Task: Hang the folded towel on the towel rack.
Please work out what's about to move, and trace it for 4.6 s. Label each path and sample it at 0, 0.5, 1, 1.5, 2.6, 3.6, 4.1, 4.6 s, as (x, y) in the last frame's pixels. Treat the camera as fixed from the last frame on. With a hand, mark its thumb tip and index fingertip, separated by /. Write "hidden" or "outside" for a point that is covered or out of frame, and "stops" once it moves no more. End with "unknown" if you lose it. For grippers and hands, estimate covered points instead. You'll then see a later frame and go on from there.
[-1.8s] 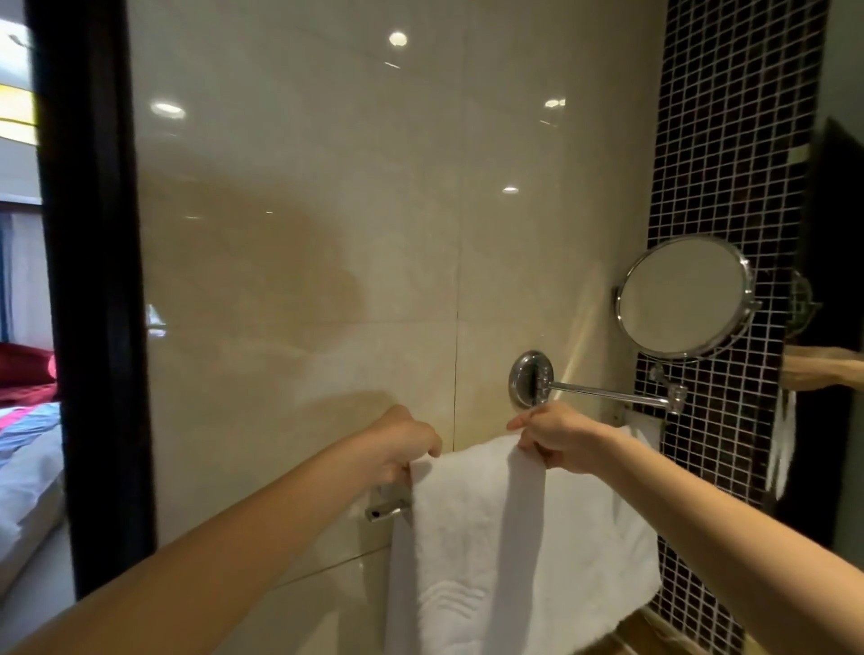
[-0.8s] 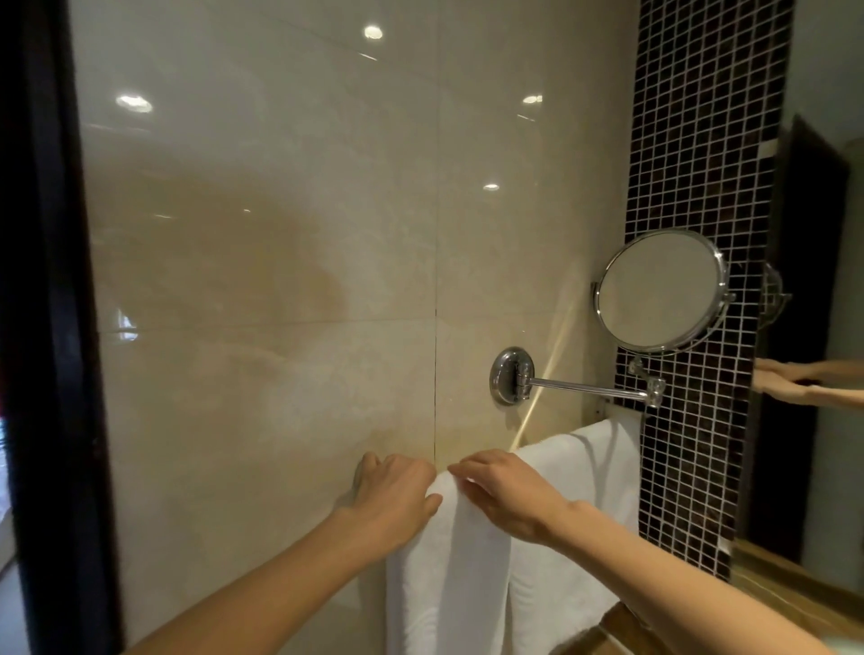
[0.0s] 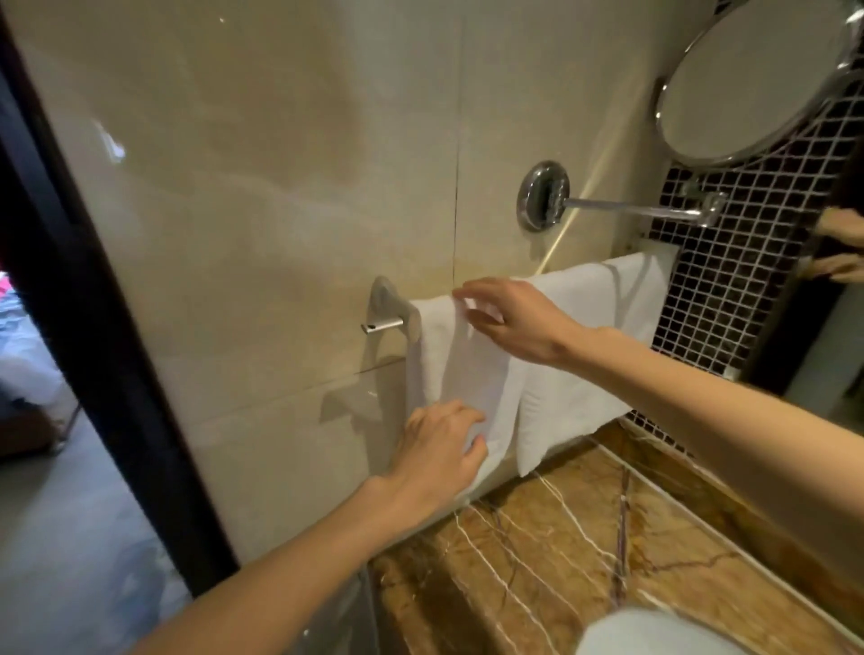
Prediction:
left hand: (485, 426)/(487, 406) (439, 500)/(407, 464) (444, 496)/(437, 499) (448, 507)/(444, 503) (457, 514)/(433, 486) (444, 509)/(433, 511) (440, 511)/(433, 507) (444, 528)/(440, 517)
right hand: (468, 309)/(455, 286) (448, 303)/(440, 291) (442, 293)/(439, 306) (442, 291)/(437, 304) (451, 305)/(444, 295) (452, 301)/(443, 294) (502, 335)/(503, 314) (503, 483)/(496, 476)

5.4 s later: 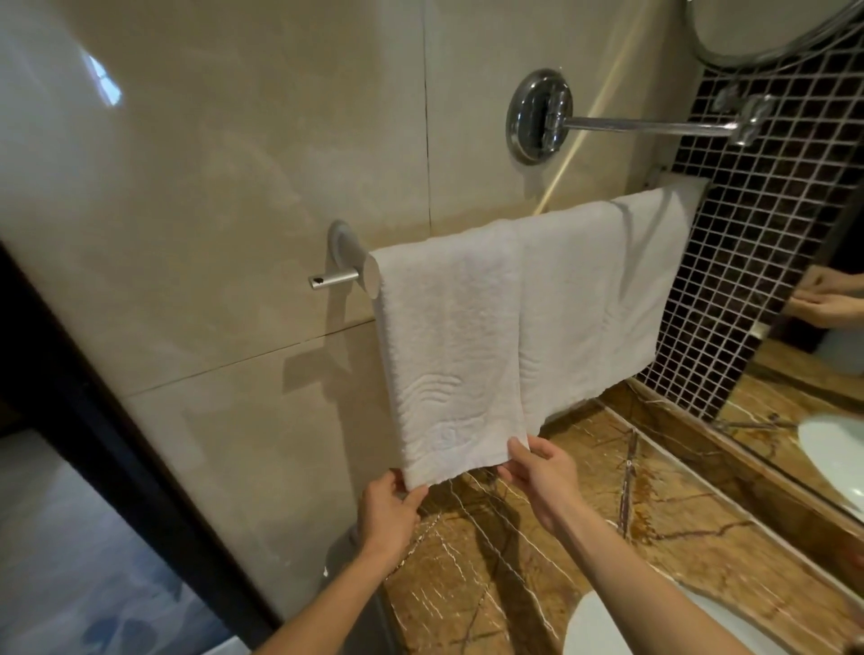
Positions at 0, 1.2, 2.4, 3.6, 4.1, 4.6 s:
left hand: (425, 487)/(420, 477) (459, 464)/(466, 469) (435, 475)/(447, 478) (434, 494)/(437, 506) (413, 466)/(420, 477) (421, 469)/(425, 462)
right hand: (509, 445)/(507, 438) (522, 468)/(518, 451) (524, 461)/(525, 452) (534, 460)/(530, 461) (517, 446)/(515, 463) (519, 435)/(521, 451)

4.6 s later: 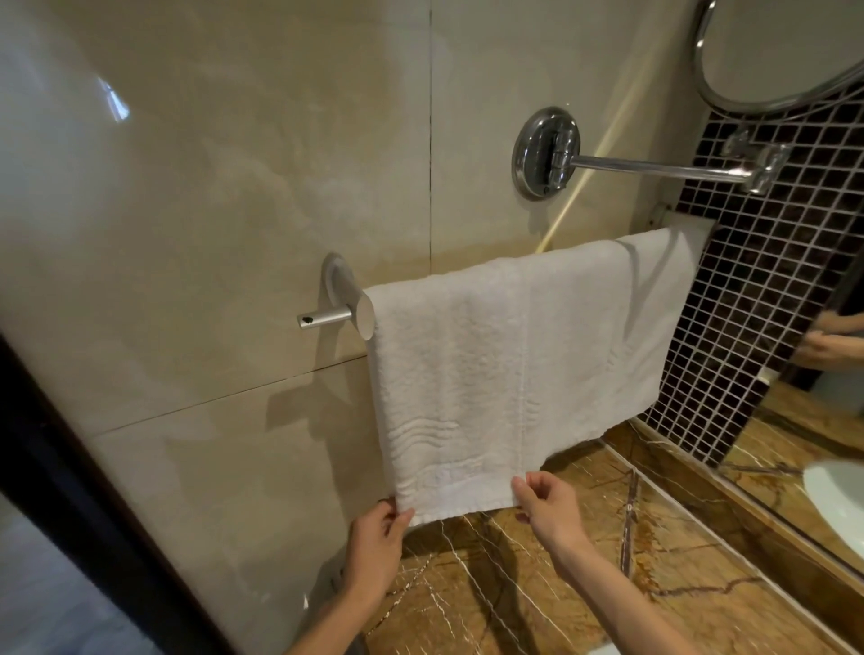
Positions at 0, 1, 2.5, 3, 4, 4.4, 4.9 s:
left hand: (410, 514)/(415, 508) (414, 533)/(409, 531) (441, 294)/(403, 301) (524, 298)/(510, 276) (571, 274)/(570, 248) (632, 276)/(634, 245) (570, 274)/(556, 253)
right hand: (517, 480)/(518, 499) (442, 276)/(443, 252) (468, 294)/(473, 288) (579, 291)/(545, 239) (637, 280)/(623, 226) (677, 283)/(657, 225) (630, 277)/(591, 234)

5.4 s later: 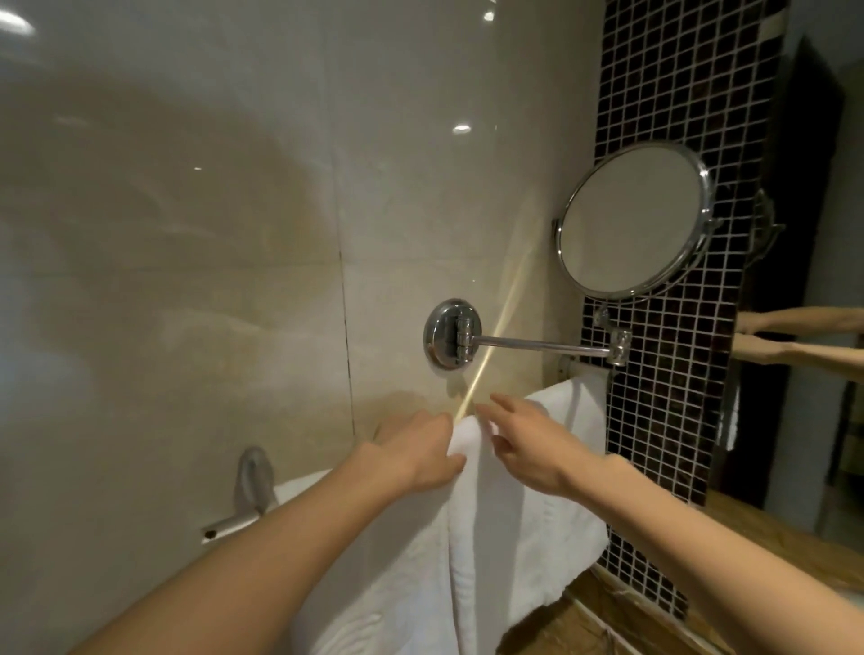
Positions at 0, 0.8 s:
right hand: (499, 436)/(477, 412) (469, 473)/(450, 412)

